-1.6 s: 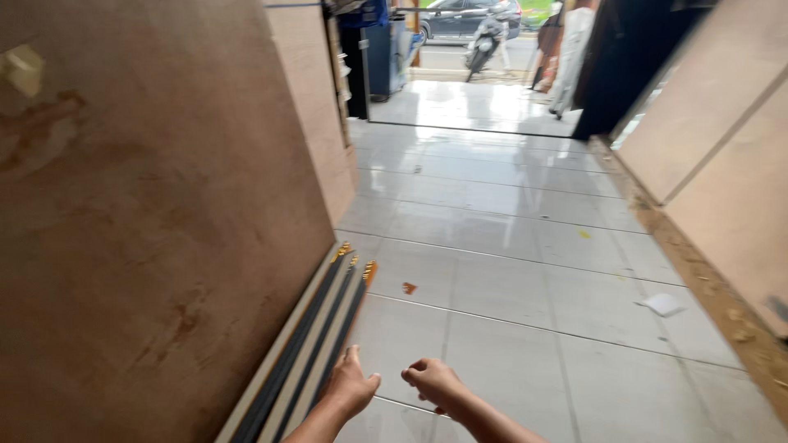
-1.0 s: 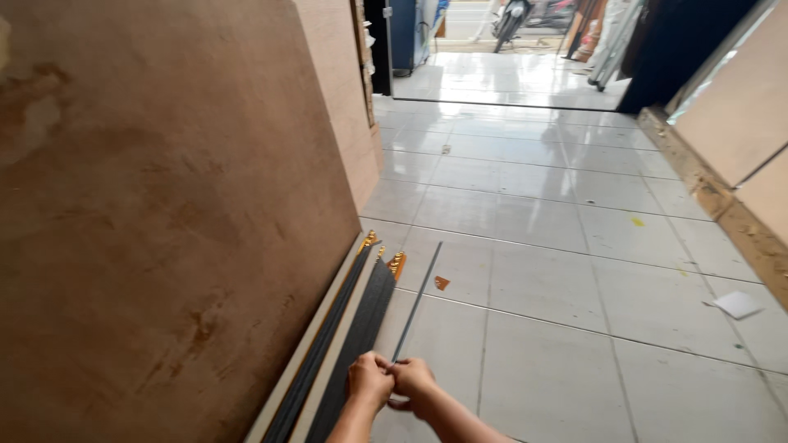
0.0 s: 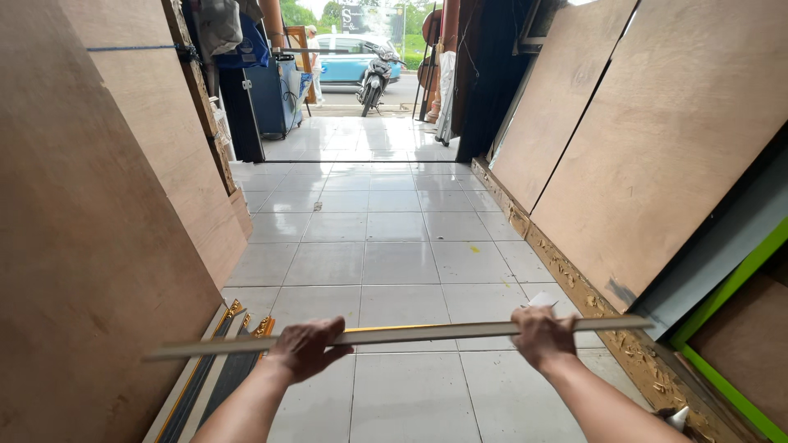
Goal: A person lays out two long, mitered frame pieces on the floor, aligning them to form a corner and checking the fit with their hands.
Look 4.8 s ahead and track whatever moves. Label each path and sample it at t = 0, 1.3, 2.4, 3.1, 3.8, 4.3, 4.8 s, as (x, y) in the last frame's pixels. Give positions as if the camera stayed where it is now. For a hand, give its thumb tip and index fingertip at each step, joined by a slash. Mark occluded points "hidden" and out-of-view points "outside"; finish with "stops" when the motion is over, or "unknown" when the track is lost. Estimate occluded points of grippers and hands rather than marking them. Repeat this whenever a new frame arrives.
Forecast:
shorter gold-edged frame strip: (412, 333) (486, 309) stops
longer gold-edged frame strip: (217, 373) (217, 373) (323, 312) (543, 137) (586, 159) (437, 256) (335, 330)
left hand: (351, 347)/(331, 339) outside (310, 337)/(318, 325) (519, 168)/(519, 151) (594, 163)/(623, 141) (422, 244)/(421, 227) (358, 388)/(365, 400)
right hand: (516, 335)/(515, 334) (299, 402)/(312, 390) (368, 260)/(367, 253) (525, 148)/(517, 148) (626, 146)/(630, 147) (486, 310)/(493, 310) (331, 346)/(333, 348)

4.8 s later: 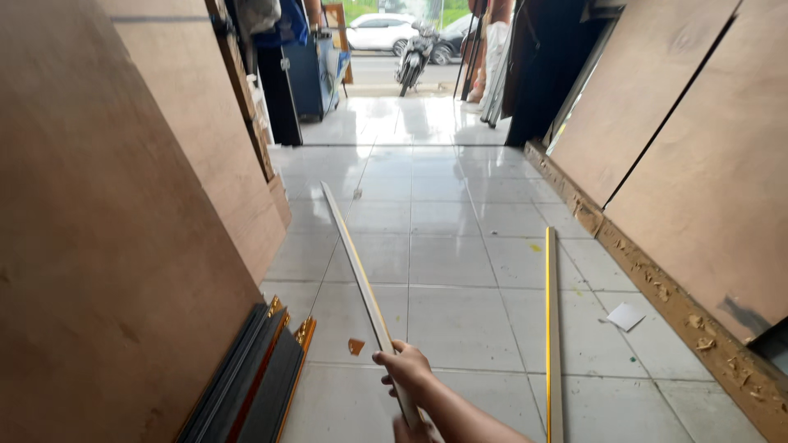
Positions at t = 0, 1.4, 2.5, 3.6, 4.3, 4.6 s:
shorter gold-edged frame strip: (553, 326) (553, 326) (553, 326) (553, 326) (509, 315) (495, 284)
longer gold-edged frame strip: (379, 330) (320, 250) (320, 250) (320, 250) (320, 249) (332, 249)
left hand: (405, 398)/(412, 411) (427, 420)/(395, 359) (468, 318)/(447, 285) (448, 297)/(438, 272) (363, 367)/(360, 341) (379, 369)/(384, 335)
right hand: (380, 355)/(381, 356) (490, 401)/(512, 407) (493, 314)/(500, 321) (489, 312)/(494, 310) (466, 381)/(462, 370) (423, 349)/(438, 323)

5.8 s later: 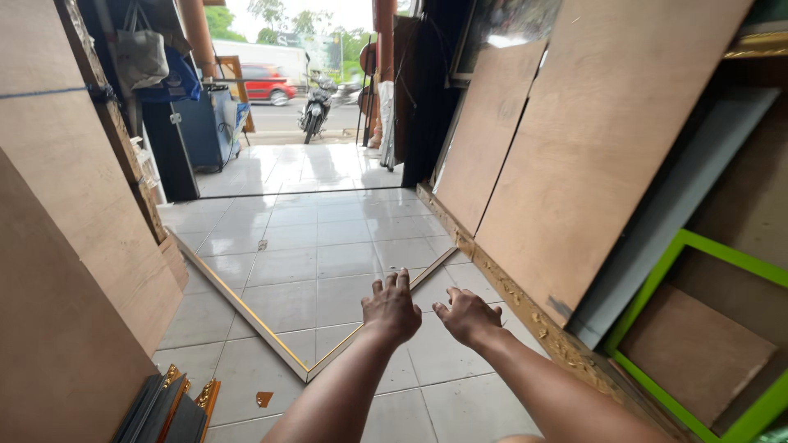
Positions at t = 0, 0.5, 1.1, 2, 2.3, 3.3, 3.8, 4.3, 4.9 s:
small glue bottle with orange label: hidden hidden (619, 418) hidden hidden (617, 423) (518, 338) (551, 386) (553, 387)
small white glue bottle: hidden hidden hidden hidden hidden (619, 417) (619, 417) (619, 424) (594, 350)
left hand: (413, 310)/(402, 274) (430, 318)/(421, 280) (462, 350)/(458, 312) (479, 306)/(479, 295) (525, 364)/(536, 351) (547, 386)/(563, 378) (525, 350)/(535, 350) (551, 392)/(559, 394) (577, 365)/(589, 366)
right hand: (439, 303)/(449, 292) (463, 321)/(475, 312) (482, 346)/(491, 343) (482, 309)/(482, 316) (579, 409)/(586, 418) (637, 440)/(638, 438) (538, 338)/(536, 336) (626, 442)/(629, 441) (610, 363)/(608, 362)

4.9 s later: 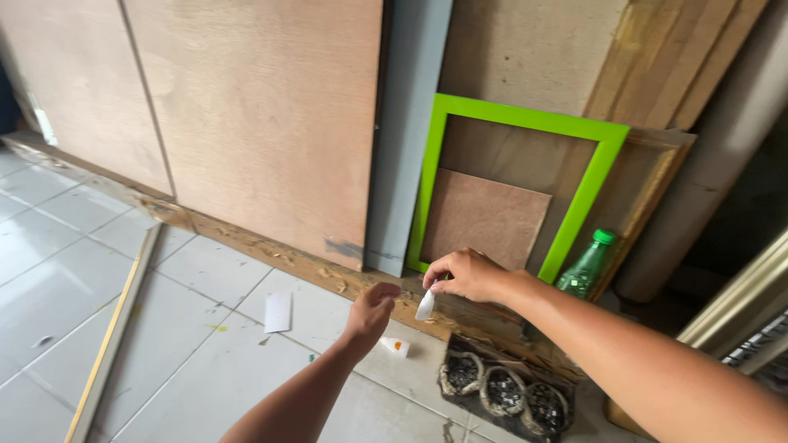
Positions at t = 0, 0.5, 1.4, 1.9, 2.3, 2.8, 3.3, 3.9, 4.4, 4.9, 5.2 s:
small white glue bottle: (426, 305) (307, 320) (301, 316) (307, 318) (313, 320) (311, 318) (307, 348) (304, 361) (315, 308) (428, 331) (473, 340)
small white glue cap: (432, 292) (321, 297) (352, 367) (393, 373) stops
left hand: (394, 299)/(401, 289) (324, 320)/(322, 306) (321, 317)/(309, 313) (324, 324)/(318, 311) (332, 326)/(326, 311) (325, 316)/(328, 303) (322, 332)/(339, 314) (321, 346)/(343, 326) (341, 311)/(334, 298) (434, 331)/(440, 320) (479, 349)/(470, 338)
right hand: (431, 289)/(427, 287) (306, 303)/(330, 312) (336, 347)/(337, 353) (312, 290)/(334, 295) (324, 291)/(341, 302) (321, 297)/(315, 291) (315, 313)/(322, 305) (302, 328)/(314, 321) (318, 285)/(323, 279) (442, 317)/(445, 314) (486, 342)/(494, 331)

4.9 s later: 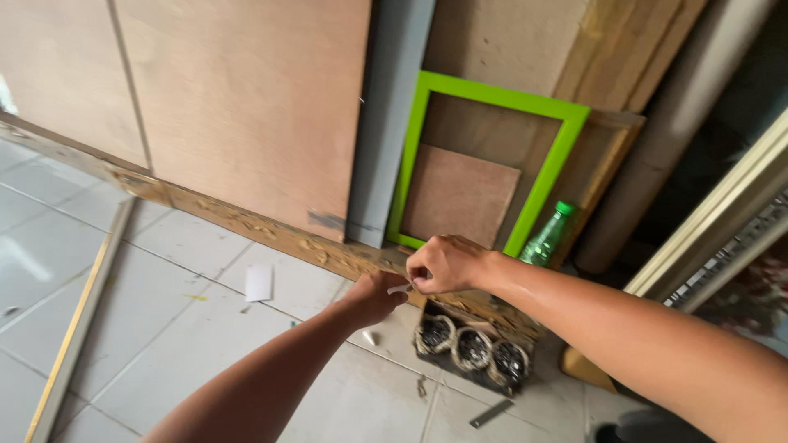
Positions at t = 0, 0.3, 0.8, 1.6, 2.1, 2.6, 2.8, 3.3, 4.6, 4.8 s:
small white glue bottle: (398, 290) (439, 300) (448, 246) (323, 259) (285, 272) (286, 301) (285, 298) (219, 287) outside outside
left hand: (404, 294)/(409, 285) (445, 310)/(437, 302) (462, 254)/(463, 243) (340, 264)/(337, 254) (304, 269)/(305, 262) (301, 294)/(311, 284) (296, 303)/(306, 291) (241, 279)/(229, 275) outside outside
right hand: (411, 279)/(414, 277) (451, 304)/(458, 293) (460, 236)/(472, 245) (344, 260)/(338, 261) (292, 258)/(286, 257) (289, 277)/(286, 279) (288, 284)/(285, 285) (244, 305)/(243, 301) outside outside

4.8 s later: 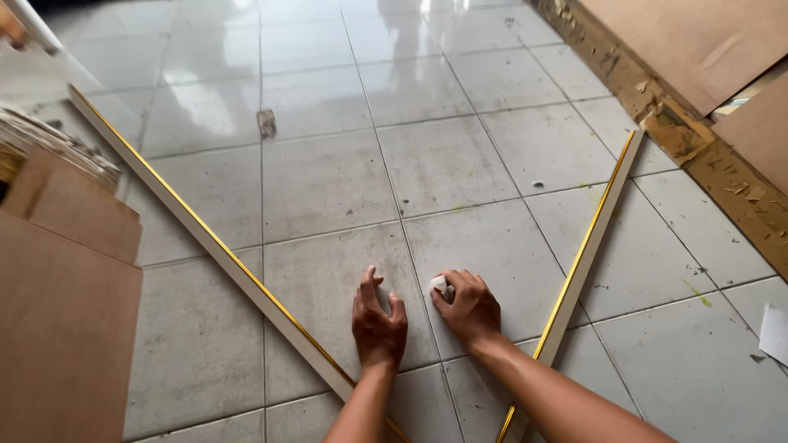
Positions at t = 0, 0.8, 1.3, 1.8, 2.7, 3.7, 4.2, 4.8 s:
shorter gold-edged frame strip: (571, 289) (571, 289) (560, 313) (564, 332) (540, 303) (549, 304) stops
longer gold-edged frame strip: (228, 262) (228, 262) (253, 344) (236, 359) (224, 332) (225, 313) stops
left hand: (389, 302)/(372, 271) (405, 321)/(384, 287) outside outside/(389, 442) outside/(365, 425) outside/(363, 411) outside/(364, 420) outside/(363, 421)
right hand: (437, 294)/(444, 293) (449, 327)/(459, 292) outside/(466, 417) outside outside/(403, 423) outside/(406, 417) outside/(406, 426) outside/(406, 413)

